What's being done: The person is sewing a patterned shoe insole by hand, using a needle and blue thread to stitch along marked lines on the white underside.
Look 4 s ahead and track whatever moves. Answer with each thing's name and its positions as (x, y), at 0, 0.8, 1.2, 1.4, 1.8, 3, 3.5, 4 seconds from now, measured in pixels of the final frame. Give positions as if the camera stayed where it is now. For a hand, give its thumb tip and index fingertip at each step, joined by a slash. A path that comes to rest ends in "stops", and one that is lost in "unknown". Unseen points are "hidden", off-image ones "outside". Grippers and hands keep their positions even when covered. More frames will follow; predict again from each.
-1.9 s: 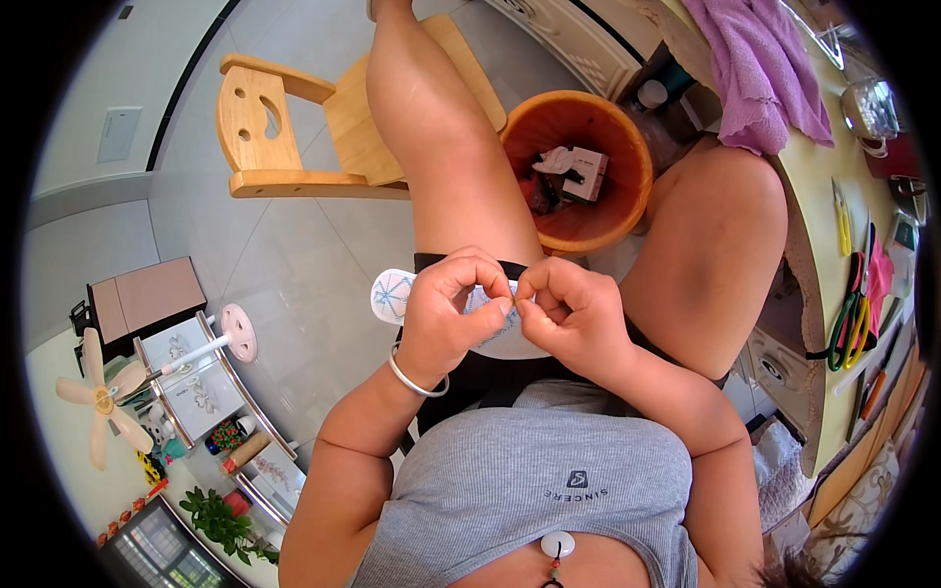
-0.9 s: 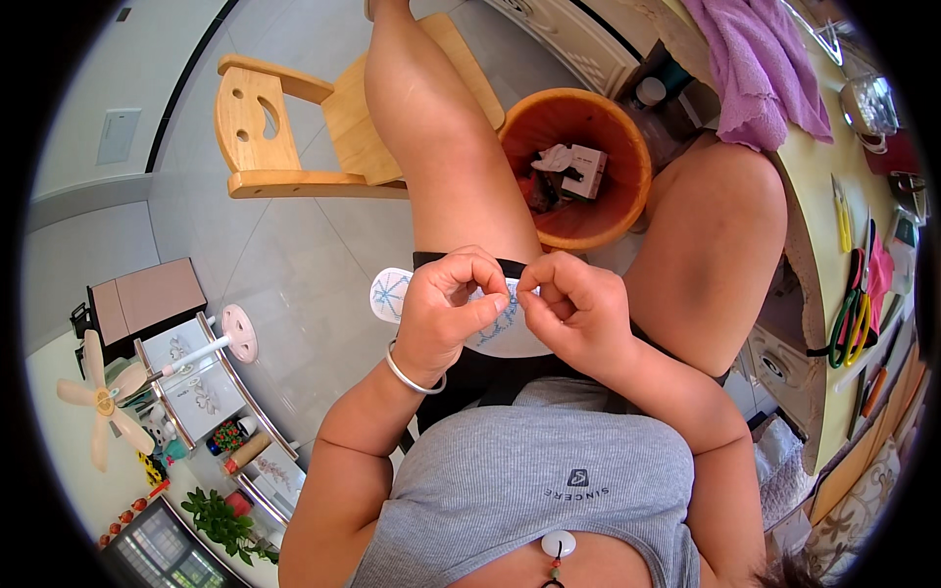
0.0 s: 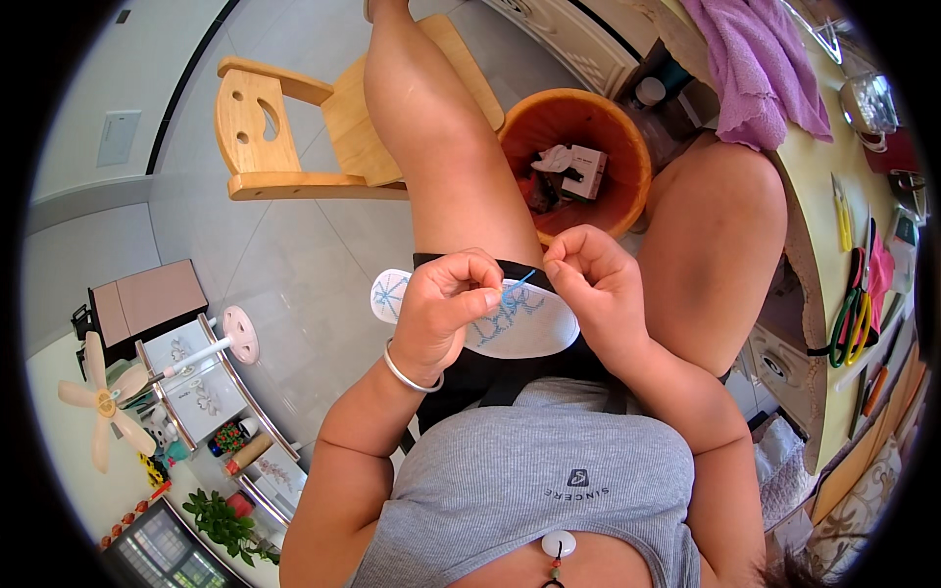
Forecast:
right hand: (548, 265)/(553, 265) (535, 285)/(537, 279) (547, 277)/(550, 269) (549, 273)/(554, 267) (562, 261)/(569, 251) (526, 286)/(523, 278) (521, 297)/(527, 297) (533, 295)/(543, 288)

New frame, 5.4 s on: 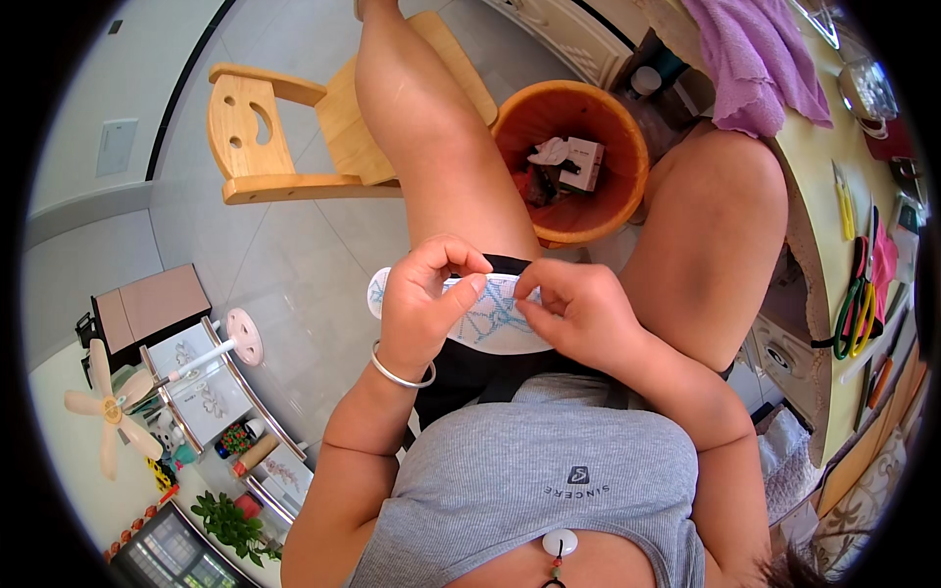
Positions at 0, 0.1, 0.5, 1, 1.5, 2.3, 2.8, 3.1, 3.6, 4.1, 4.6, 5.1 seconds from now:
needle with blue thread: (503, 288) (501, 289) (512, 275) (513, 272) (518, 270) (507, 278) (507, 276) (517, 264) (482, 250) (471, 240) (472, 239) (530, 195)
left hand: (480, 280)/(481, 273) (476, 276)/(479, 267) (482, 280)/(487, 266) (498, 287)/(497, 274) (495, 290)/(489, 283) (496, 292)/(490, 286) (491, 290)/(485, 283) (479, 283)/(477, 280) (443, 254)/(449, 256) (438, 243)/(445, 243) (420, 220)/(426, 216) (416, 179)/(423, 170)
right hand: (526, 308)/(530, 298) (522, 324)/(529, 311) (528, 287)/(535, 288) (526, 275)/(530, 281) (529, 281)/(530, 267) (518, 288)/(523, 288) (522, 274)/(524, 277) (548, 252)/(547, 254) (566, 231)/(562, 231) (493, 255)/(491, 247) (547, 231)/(552, 239) (585, 202)/(586, 208)

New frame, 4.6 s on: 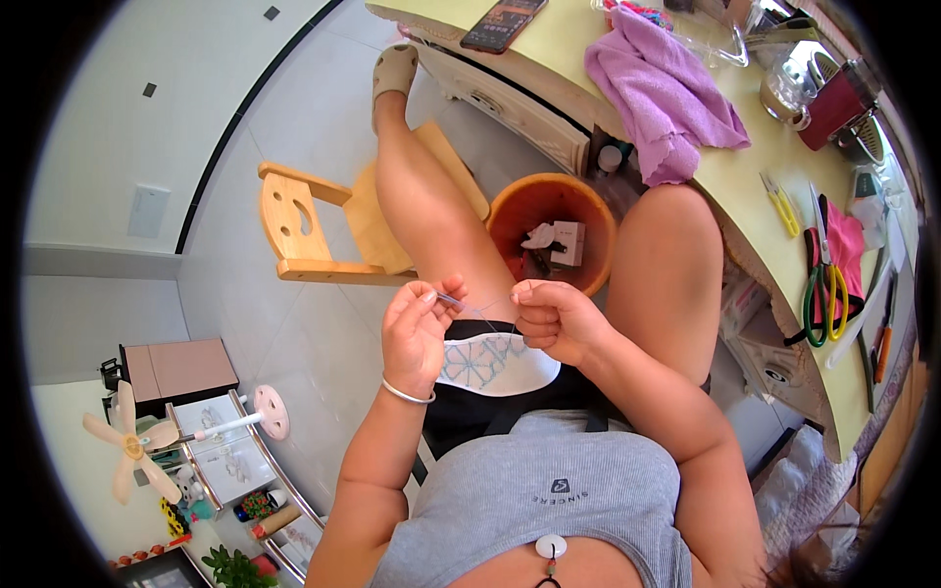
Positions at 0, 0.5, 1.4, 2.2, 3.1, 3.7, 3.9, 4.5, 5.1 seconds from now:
patterned shoe insole: (470, 362) (470, 362) (469, 338) (329, 279) (501, 304) (490, 293) (489, 293) (498, 295) (501, 295)
needle with blue thread: (468, 306) (507, 270) (593, 269) (636, 262) (565, 296) (551, 249) (517, 265) (517, 275) (517, 278)
left hand: (430, 294)/(434, 292) (425, 265)/(430, 258) (493, 364)/(475, 334) (325, 257)/(329, 252) (486, 286)/(493, 276) (476, 278)/(480, 276) (479, 281)/(481, 279) (488, 286)/(488, 281) (489, 286)/(488, 283)
right hand: (522, 294)/(525, 299) (548, 269)/(549, 273) (629, 272)/(614, 266) (886, 336)/(891, 311) (535, 298)/(539, 301) (545, 284)/(556, 241) (535, 279)/(534, 261) (532, 286)/(539, 285) (531, 289)/(541, 289)

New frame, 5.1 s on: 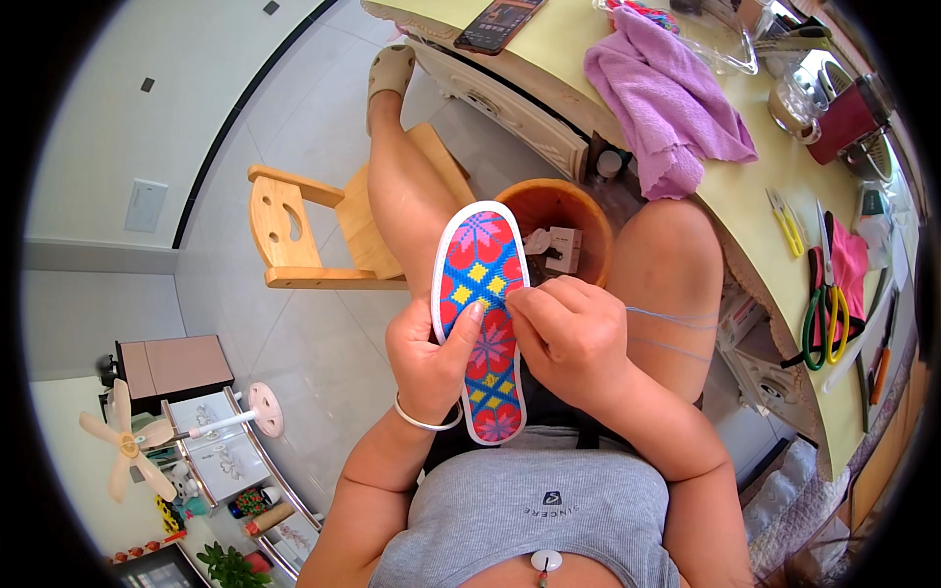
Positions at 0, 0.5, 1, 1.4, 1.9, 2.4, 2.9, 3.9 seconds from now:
patterned shoe insole: (485, 323) (484, 315) (485, 308) (472, 322) (503, 382) (269, 323) (445, 314) (490, 334)
needle with blue thread: (506, 298) (502, 308) (509, 303) (471, 297) (525, 309) (666, 267) (717, 299) (568, 293)
left hand: (476, 305)/(476, 301) (484, 316)/(471, 317) (489, 316)/(478, 311) (469, 324)/(464, 317) (492, 369)/(494, 349) (234, 291)/(240, 291) (424, 273)/(422, 254) (484, 303)/(489, 285)
right hand: (520, 310)/(530, 311) (514, 318)/(528, 325) (518, 308)/(524, 307) (536, 300)/(538, 292) (546, 291)/(542, 295) (880, 292)/(880, 278) (781, 234)/(774, 219) (525, 290)/(522, 289)

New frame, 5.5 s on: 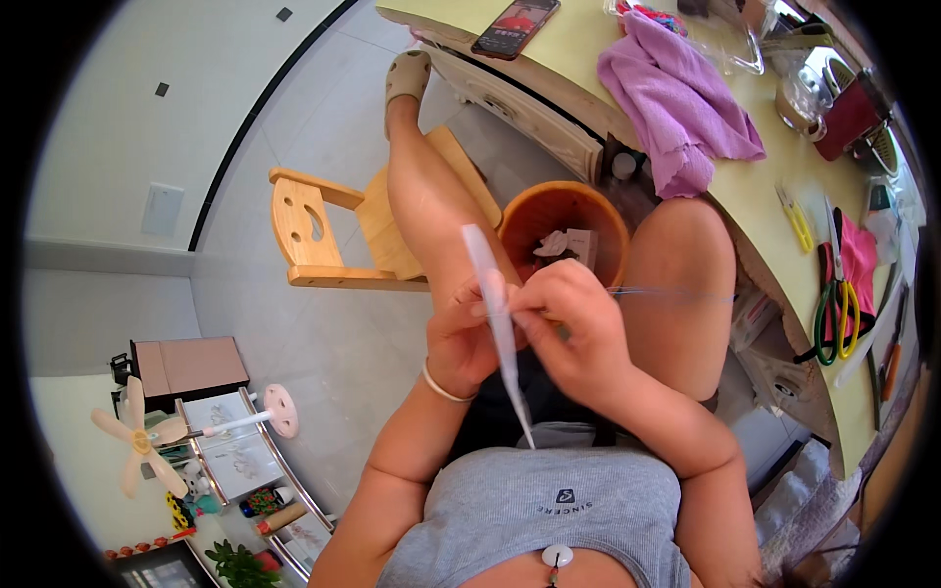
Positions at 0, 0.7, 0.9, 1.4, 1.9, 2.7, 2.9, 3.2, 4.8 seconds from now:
patterned shoe insole: (500, 331) (505, 333) (475, 347) (470, 351) (475, 350) (517, 342) (517, 342) (521, 343) (347, 311)
needle with blue thread: (518, 306) (528, 314) (489, 333) (492, 337) (494, 336) (626, 306) (626, 307) (627, 307) (671, 285)
left hand: (477, 297)/(493, 301) (487, 304)/(503, 299) (467, 305)/(485, 321) (465, 306)/(479, 325) (463, 306)/(484, 325) (511, 322)/(509, 301) (512, 321)/(511, 301) (518, 322)/(514, 303) (322, 284)/(316, 277)
right hand: (528, 313)/(524, 306) (526, 314)/(532, 313) (503, 340)/(515, 332) (508, 347)/(522, 340) (512, 344)/(521, 337) (542, 313)/(527, 297) stops

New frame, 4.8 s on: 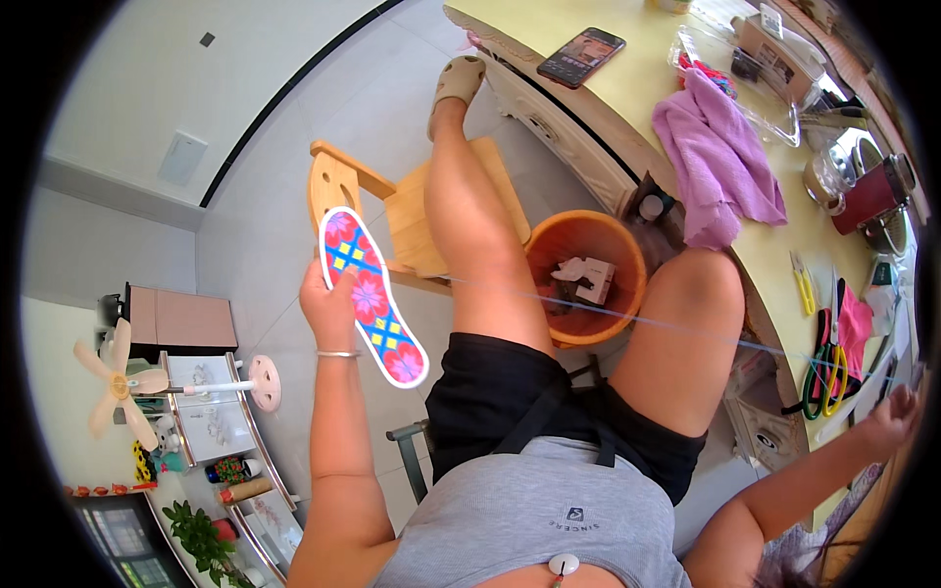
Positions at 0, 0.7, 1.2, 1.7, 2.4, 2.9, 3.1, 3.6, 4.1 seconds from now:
patterned shoe insole: (370, 297) (523, 339) (528, 338) (526, 328) (533, 366) (299, 314) (341, 318) (471, 343) (475, 345)
needle with blue thread: (676, 326) (549, 313) (551, 314) (560, 320) (635, 302) (656, 297) (681, 323) (514, 319) (510, 323)
left hand: (351, 266)/(346, 257) (525, 320)/(516, 305) (531, 321)/(523, 308) (526, 317)/(518, 307) (522, 361)/(519, 333) (271, 278)/(275, 259) (318, 280)/(330, 258) (471, 287)/(499, 301) (479, 292)/(508, 307)

